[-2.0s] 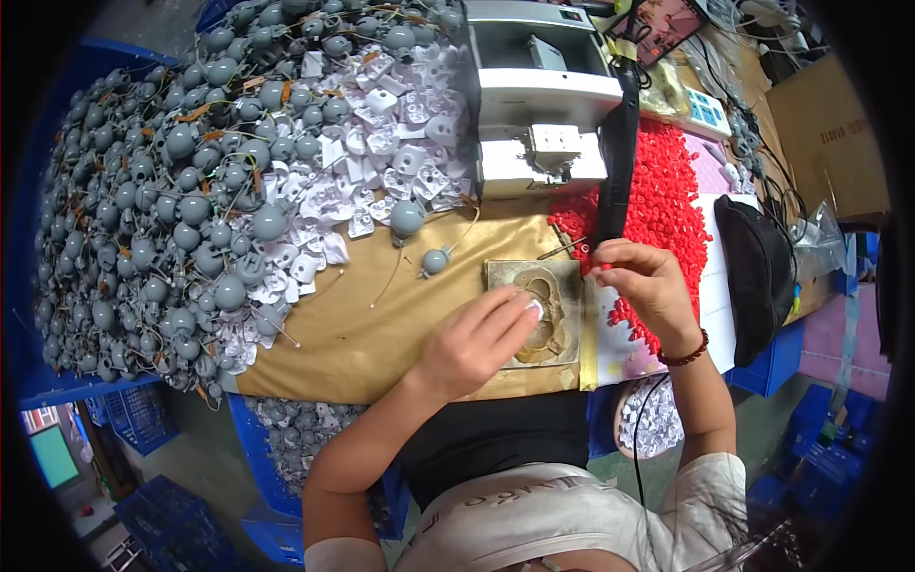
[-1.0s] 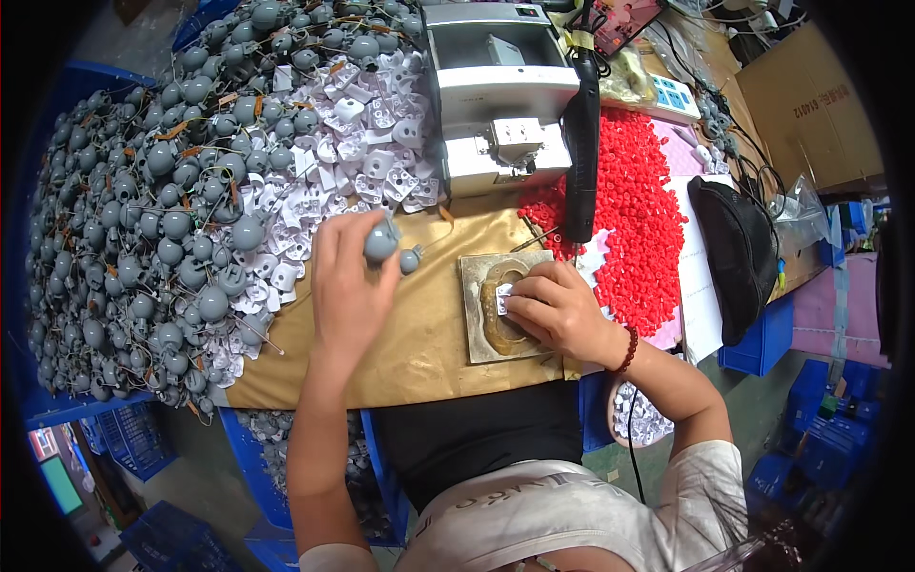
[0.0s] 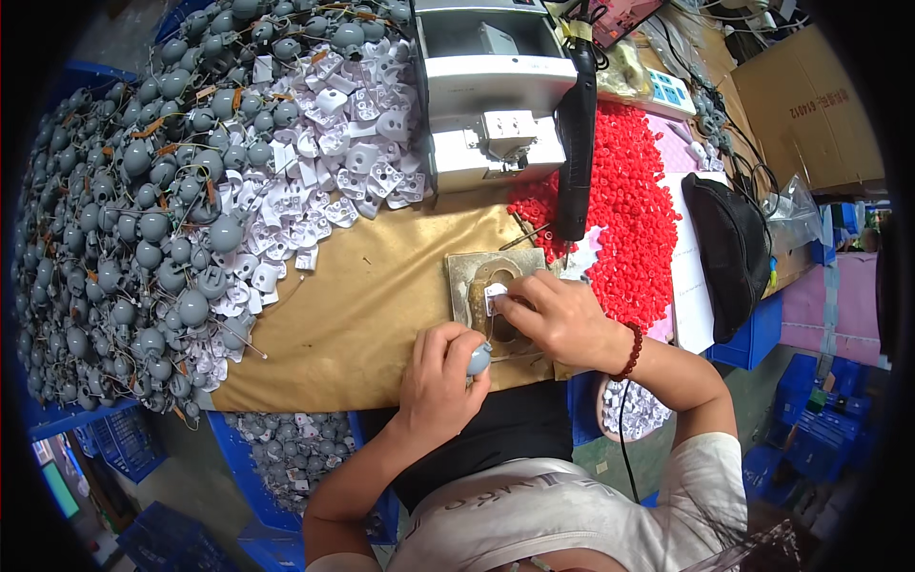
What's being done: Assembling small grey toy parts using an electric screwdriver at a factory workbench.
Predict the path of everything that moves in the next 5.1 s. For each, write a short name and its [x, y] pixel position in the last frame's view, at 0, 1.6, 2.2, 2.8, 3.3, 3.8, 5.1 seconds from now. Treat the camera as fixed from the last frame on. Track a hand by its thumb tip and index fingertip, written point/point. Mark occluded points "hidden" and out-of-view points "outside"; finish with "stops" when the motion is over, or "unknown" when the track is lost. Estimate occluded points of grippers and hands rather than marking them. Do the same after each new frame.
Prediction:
black electric screwdriver: [575, 147] [575, 147] [577, 140] [662, 30] [638, 116] [663, 261] [577, 137]
grey wired toy body and head: [476, 359] [497, 301] [501, 290] [500, 289] [504, 291] [502, 290] [508, 300]
left hand: [478, 364]/[478, 337] [479, 338]/[491, 310] [496, 310]/[499, 282] [495, 311]/[497, 282] [497, 312]/[497, 283] [497, 311]/[498, 285] [499, 319]/[499, 296]
right hand: [519, 326]/[502, 303] [516, 311]/[502, 268] [569, 157]/[590, 123] [544, 45]/outside [524, 196]/[550, 114] [519, 304]/[544, 207] [551, 266]/[557, 244]

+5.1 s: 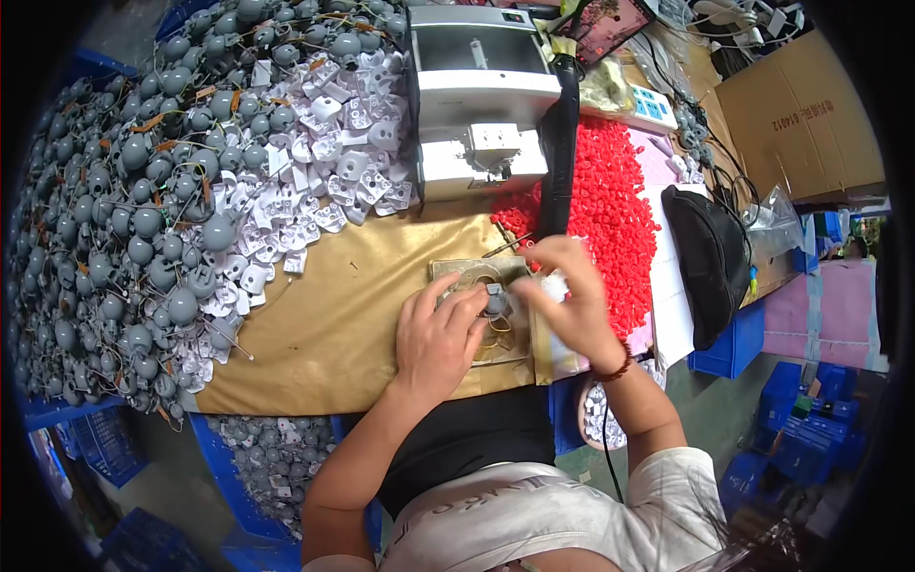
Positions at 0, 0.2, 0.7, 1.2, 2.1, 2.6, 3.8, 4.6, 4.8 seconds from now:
grey wired toy body and head: hidden hidden hidden hidden hidden hidden [201, 134] [420, 390] [394, 363]
left hand: [481, 323]/[482, 301] [478, 320]/[482, 295] [312, 457]/[322, 443] [354, 456]/[361, 438] [486, 324]/[487, 299] [240, 244]/[234, 203] [225, 154]/[206, 75] [444, 428]/[434, 367] [400, 403]/[421, 361]
right hand: [532, 272]/[539, 251] [506, 272]/[510, 263] [575, 275]/[575, 268] [577, 291]/[570, 284] [539, 291]/[542, 281] [494, 324]/[487, 308] [503, 289]/[495, 270] [450, 327]/[422, 276] [493, 329]/[471, 304]

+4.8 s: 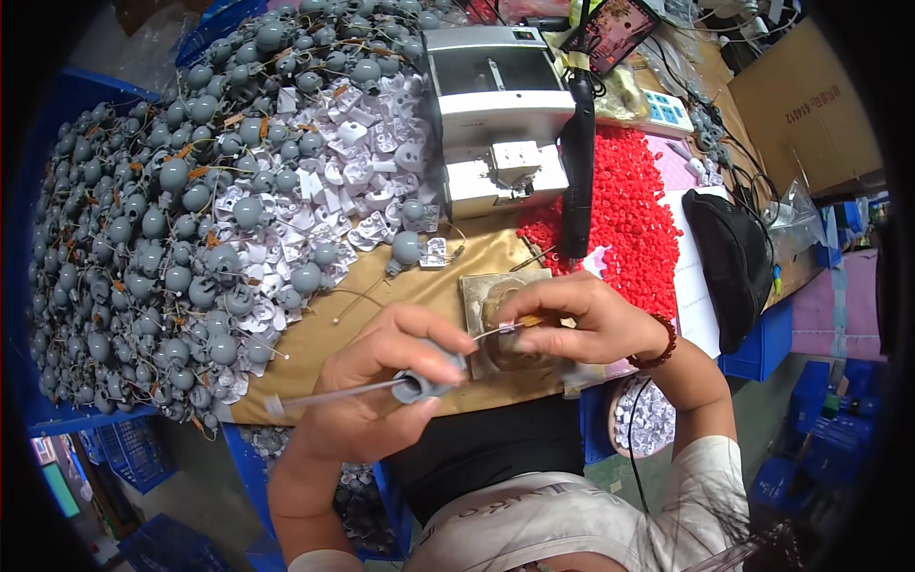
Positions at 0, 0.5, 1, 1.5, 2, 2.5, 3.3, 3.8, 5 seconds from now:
black electric screwdriver: [578, 164] [578, 164] [578, 164] [578, 164] [578, 164] [578, 164] [578, 164] [578, 164] [575, 112]
grey wired toy body and head: [426, 375] [477, 407] [498, 394] [470, 360] [443, 350] [441, 347] [516, 307] [513, 304] [506, 303]
left hand: [432, 411]/[450, 372] [489, 403]/[504, 396] [512, 402]/[520, 389] [474, 375]/[494, 345] [499, 357]/[506, 320] [498, 355]/[503, 321] [498, 353]/[501, 328] [508, 335]/[513, 295] [510, 331]/[508, 304]
right hand: [519, 342]/[498, 318] [534, 354]/[520, 339] [532, 343]/[517, 323] [535, 352]/[513, 324] [581, 324]/[559, 296] [550, 283]/[545, 254] [510, 326]/[537, 302] [515, 321]/[512, 274] [500, 167]/[512, 133]

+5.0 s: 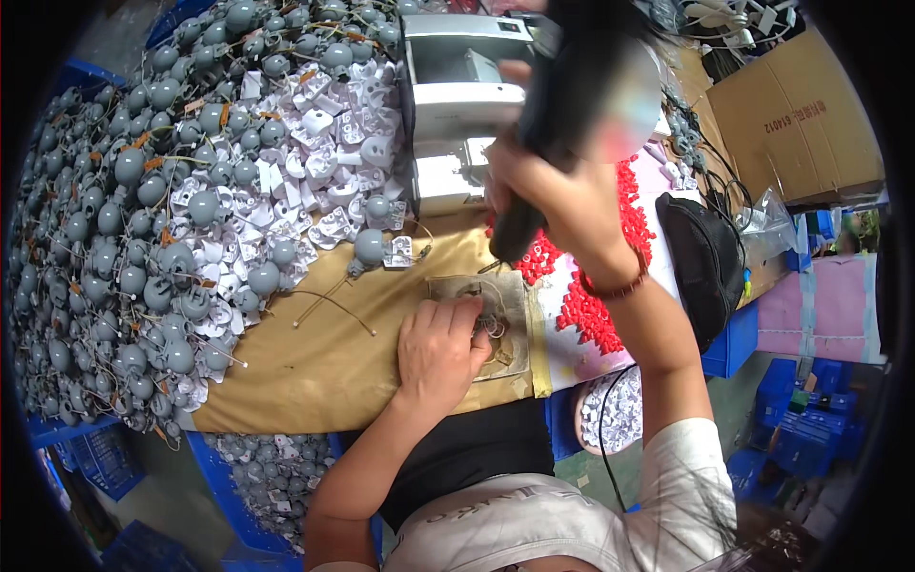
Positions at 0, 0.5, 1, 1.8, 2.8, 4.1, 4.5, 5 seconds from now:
black electric screwdriver: [565, 107] [641, 262] [634, 355] [592, 176] [554, 168] stops
grey wired toy body and head: [475, 306] [483, 309] [483, 307] [489, 319] hidden hidden hidden hidden
white plastic toy shell: hidden hidden hidden hidden hidden [372, 362] [394, 368] [476, 322]
left hand: [478, 334]/[477, 307] [477, 334]/[478, 305] [475, 337]/[479, 304] [476, 343]/[475, 314] [302, 471]/[302, 450] [374, 380]/[359, 356] [399, 390]/[384, 359] [473, 343]/[466, 300]
right hand: [479, 163]/[493, 127] [514, 317]/[534, 199] [511, 365]/[542, 319] [588, 200]/[597, 176] [526, 290]/[519, 292] [605, 250]/[597, 242] [606, 245]/[600, 238] [562, 282]/[551, 267]

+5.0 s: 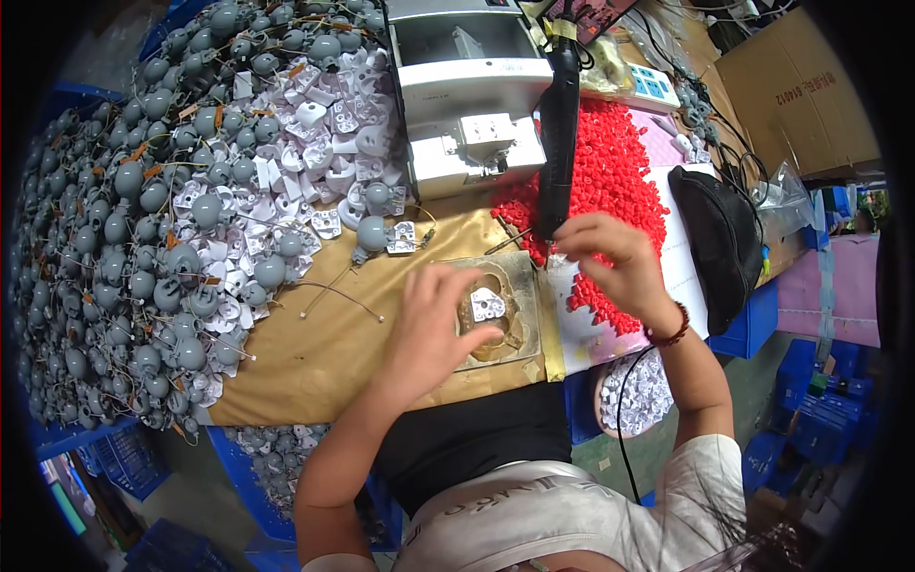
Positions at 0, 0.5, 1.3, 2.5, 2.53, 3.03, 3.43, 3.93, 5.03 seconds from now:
grey wired toy body and head: [372, 233] [355, 235] [484, 445] [468, 360] [468, 358] [470, 357] [518, 325] [575, 285] [496, 286]
small red plastic piece: [555, 243] [496, 302] [488, 305] [485, 306] [485, 306] hidden hidden hidden hidden
left hand: [486, 326]/[477, 282] [370, 247]/[351, 213] [506, 467]/[511, 419] [478, 362]/[472, 339] [478, 361]/[473, 338] [476, 358]/[474, 335] [477, 346]/[487, 307] [478, 340]/[486, 309] [488, 321]/[488, 281]
right hand: [576, 261]/[563, 246] [502, 308]/[509, 300] [502, 321]/[496, 307] [514, 319]/[493, 306] [515, 321]/[493, 305] [515, 332]/[494, 306] [551, 311]/[523, 296] [563, 298]/[553, 266] [537, 226]/[556, 180]

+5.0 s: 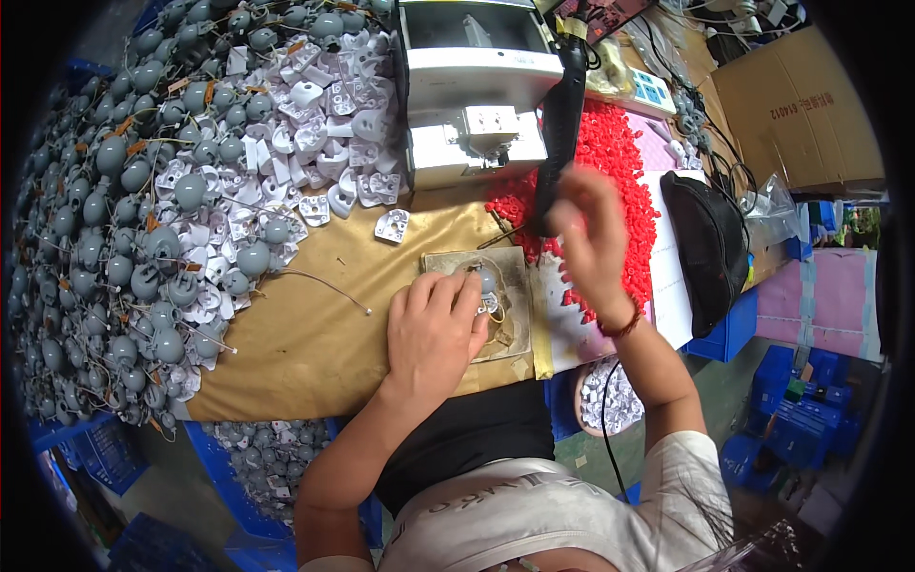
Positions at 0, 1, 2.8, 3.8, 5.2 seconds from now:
black electric screwdriver: [560, 134] [538, 35] [644, 281] [565, 144] [565, 144]
grey wired toy body and head: [483, 283] [481, 283] [484, 281] [338, 420] hidden
white plastic toy shell: [488, 303] [487, 302] [486, 299] [361, 392] hidden
white plastic toy shell: [392, 226] [392, 226] [392, 226] [392, 226] [471, 299]
left hand: [475, 319]/[476, 278] [474, 312]/[474, 286] [477, 310]/[474, 279] [351, 400]/[326, 385] [468, 322]/[463, 283]
right hand: [529, 223]/[550, 177] [472, 60]/[486, 26] [514, 297]/[551, 235] [559, 236]/[551, 236] [492, 325]/[490, 313]

